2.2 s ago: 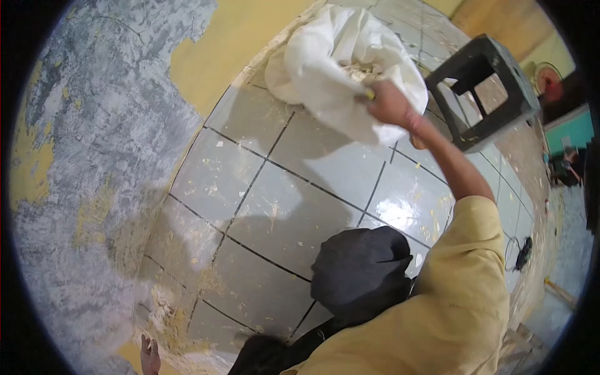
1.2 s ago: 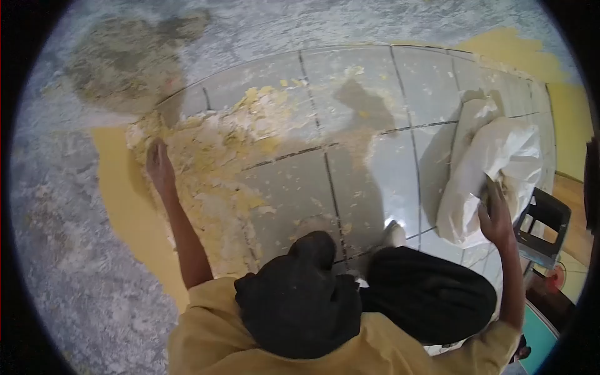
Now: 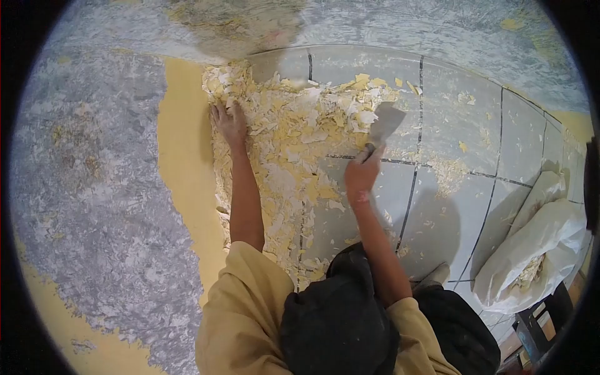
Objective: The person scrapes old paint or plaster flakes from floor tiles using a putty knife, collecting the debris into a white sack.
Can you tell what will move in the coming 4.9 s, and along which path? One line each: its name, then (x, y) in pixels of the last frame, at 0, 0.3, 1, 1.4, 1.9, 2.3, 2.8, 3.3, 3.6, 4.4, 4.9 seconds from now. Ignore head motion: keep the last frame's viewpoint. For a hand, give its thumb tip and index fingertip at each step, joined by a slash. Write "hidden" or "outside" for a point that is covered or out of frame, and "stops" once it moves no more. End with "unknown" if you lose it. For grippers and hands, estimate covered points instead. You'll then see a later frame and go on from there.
putty knife with black and yellow handle: (378, 136) (338, 124) (293, 136) (338, 140) (545, 238) (523, 296) (545, 290) (522, 330) (497, 335) (540, 322) (544, 313)
large bunch of paint flakes: (323, 108) (309, 106) (284, 98) (325, 87) (576, 206) (543, 286) hidden hidden hidden hidden hidden
left hand: (239, 103)/(218, 101) (247, 102)/(227, 99) (283, 103)/(263, 97) (327, 95)/(289, 87) (577, 215)/(584, 173) (538, 292)/(552, 272) (494, 159)/(496, 144) (434, 138)/(432, 123) (459, 168)/(455, 155) (405, 176)/(400, 166) (419, 182)/(412, 169)
right hand: (367, 149)/(384, 141) (328, 137)/(345, 123) (292, 135)/(300, 117) (327, 140)/(334, 114) (548, 236)/(556, 225) (522, 296)/(524, 296) (538, 300)/(541, 296) (513, 339)/(513, 339) (495, 329)/(484, 333) (542, 316)/(539, 315) (545, 306)/(541, 305)

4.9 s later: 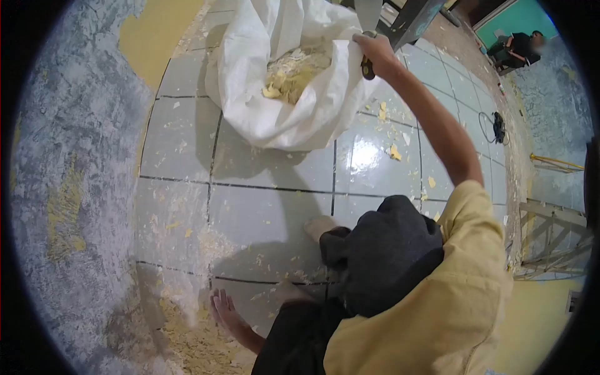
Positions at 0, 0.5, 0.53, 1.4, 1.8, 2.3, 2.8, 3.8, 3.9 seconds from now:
putty knife with black and yellow handle: (368, 33) (434, 121) (435, 128) (410, 112) (415, 95) (406, 149) (438, 110) (454, 241) (449, 254)
white woven sack: (292, 73) (305, 78) stops
left hand: (212, 299)/(211, 293) (204, 283)/(200, 272) (202, 278)/(196, 266) (362, 201)/(351, 192) (354, 113)/(336, 109) (349, 105)/(326, 100) (355, 165)/(347, 161) (365, 186)/(364, 182) (364, 184)/(363, 180)
right hand: (356, 38)/(358, 44) (429, 124)/(429, 124) (430, 133)/(430, 131) (415, 131)/(412, 117) (417, 112)/(415, 98) (411, 170)/(410, 150) (437, 122)/(438, 117) (462, 248)/(460, 247) (456, 260)/(454, 260)

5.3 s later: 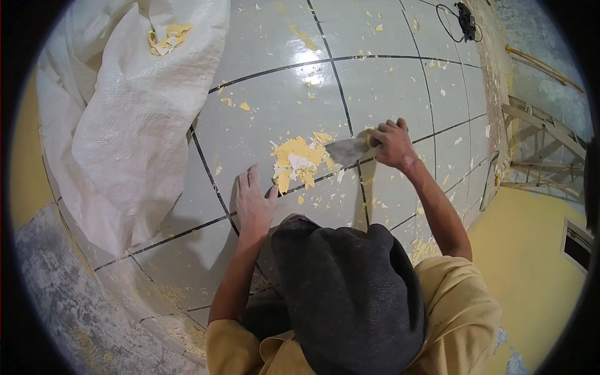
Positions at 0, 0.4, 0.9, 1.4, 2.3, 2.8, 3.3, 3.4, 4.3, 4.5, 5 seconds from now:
putty knife with black and yellow handle: (359, 147) (413, 131) (377, 135) (376, 152) (350, 115) (330, 138) (323, 146) (316, 144) (100, 83) outside (259, 30)
white woven sack: (129, 112) (129, 112) (129, 112) (129, 112) (129, 112) (129, 112) (129, 112) (129, 112) (129, 112) (129, 112) (115, 108)
small pile of yellow and white paint flakes: (300, 159) (304, 152) (304, 152) (304, 152) (304, 152) (306, 148) (295, 151) (288, 151) (70, 182) stops
left hand: (271, 189)/(255, 167) (285, 176)/(265, 154) (291, 182)/(276, 141) (303, 184)/(286, 144) (312, 182)/(268, 155) (309, 175)/(279, 148) (295, 183)/(272, 150) (286, 187)/(264, 151) (65, 194)/(50, 184) (85, 172)/(64, 166) (122, 96)/(108, 100)
right hand: (384, 148)/(374, 134) (432, 139)/(426, 131) (400, 136)/(388, 118) (395, 163)/(390, 145) (372, 110)/(364, 105) (343, 137)/(330, 128) (312, 162)/(320, 142) (300, 165)/(316, 143) (94, 80)/(131, 56) (171, 2)/(200, 2) (237, 27)/(245, 38)

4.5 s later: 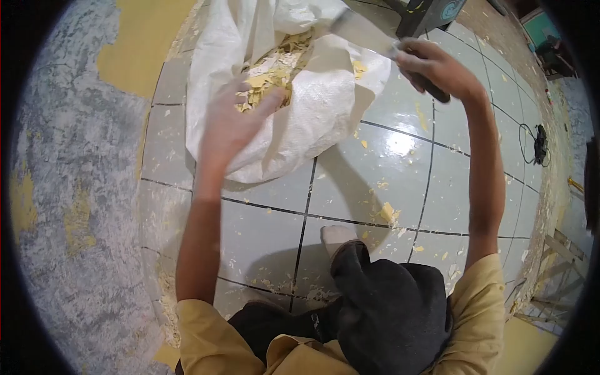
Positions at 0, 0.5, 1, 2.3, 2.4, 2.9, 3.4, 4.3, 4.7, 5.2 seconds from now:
putty knife with black and yellow handle: (386, 47) (403, 97) (401, 47) (425, 256) (420, 265) (428, 275) (426, 267) (403, 232) (402, 123) (305, 60)
tiny clump of paint flakes: (387, 213) (387, 213) (387, 213) (387, 213) (387, 213) (391, 214) (393, 216) (393, 214) (366, 92) hidden
left hand: (281, 95)/(241, 78) (316, 77)/(296, 71) (298, 87)/(301, 75) (374, 195)/(371, 174) (379, 205)/(378, 186) (383, 222)/(392, 200) (384, 228)/(393, 204) (387, 231)/(396, 204) (360, 160)/(343, 103) (126, 331)/(113, 323)
right hand: (396, 58)/(402, 67) (392, 87)/(391, 97) (377, 39)/(367, 41) (428, 260)/(424, 264) (422, 269)/(419, 276) (429, 275)/(431, 285) (427, 266)/(431, 273) (398, 225)/(403, 235) (391, 145)/(388, 109) (344, 68)/(304, 47)

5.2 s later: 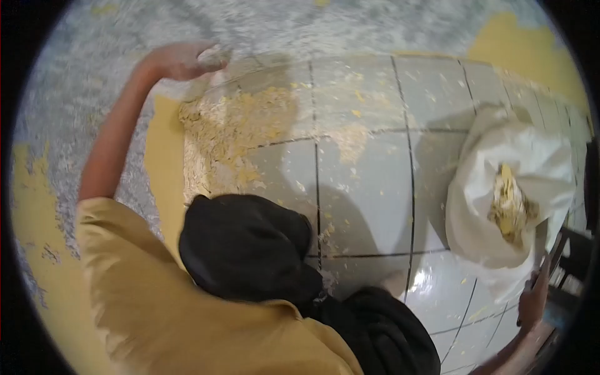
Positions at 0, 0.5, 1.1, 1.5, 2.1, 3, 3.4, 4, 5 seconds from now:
putty knife with black and yellow handle: (538, 258) (396, 160) (368, 168) (368, 157) (367, 142) (389, 109) (386, 95) (381, 76) (247, 84)
left hand: (224, 67)/(222, 41) (187, 164)/(185, 162) (207, 153)/(204, 151) (213, 158)/(212, 155) (216, 165)/(213, 162) (203, 209)/(204, 209) (210, 197)/(211, 196) (203, 201)/(205, 200) (199, 225)/(204, 223)
right hand: (533, 282)/(545, 258) (399, 181)/(401, 171) (345, 178)/(371, 174) (397, 175)/(404, 182) (372, 154)/(374, 156) (375, 112)/(384, 113) (275, 120)/(277, 120) (370, 80)/(378, 80) (243, 93)/(245, 89)

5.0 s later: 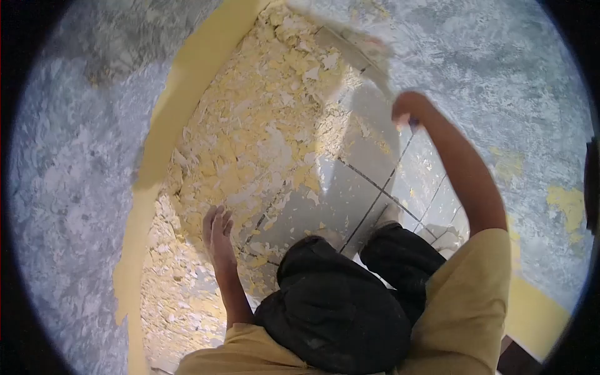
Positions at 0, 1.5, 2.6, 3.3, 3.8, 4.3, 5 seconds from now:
putty knife with black and yellow handle: (411, 122) (412, 289) hidden (401, 147) (271, 102) (327, 125) (369, 87)
white woven sack: (450, 242) (430, 288) hidden (213, 348) (258, 363) (270, 351) (266, 347)
left hand: (216, 215)/(215, 206) (339, 171)/(324, 161) (320, 192)/(315, 182) (251, 225)/(255, 226) (257, 346)/(251, 355) (282, 320)/(272, 321) (196, 275)/(187, 289)
right hand: (394, 116)/(402, 119) (401, 285)/(416, 289) (370, 346)/(372, 346) (409, 164)/(413, 166) (283, 116)/(292, 119) (327, 141)/(332, 138) (370, 108)/(370, 101)

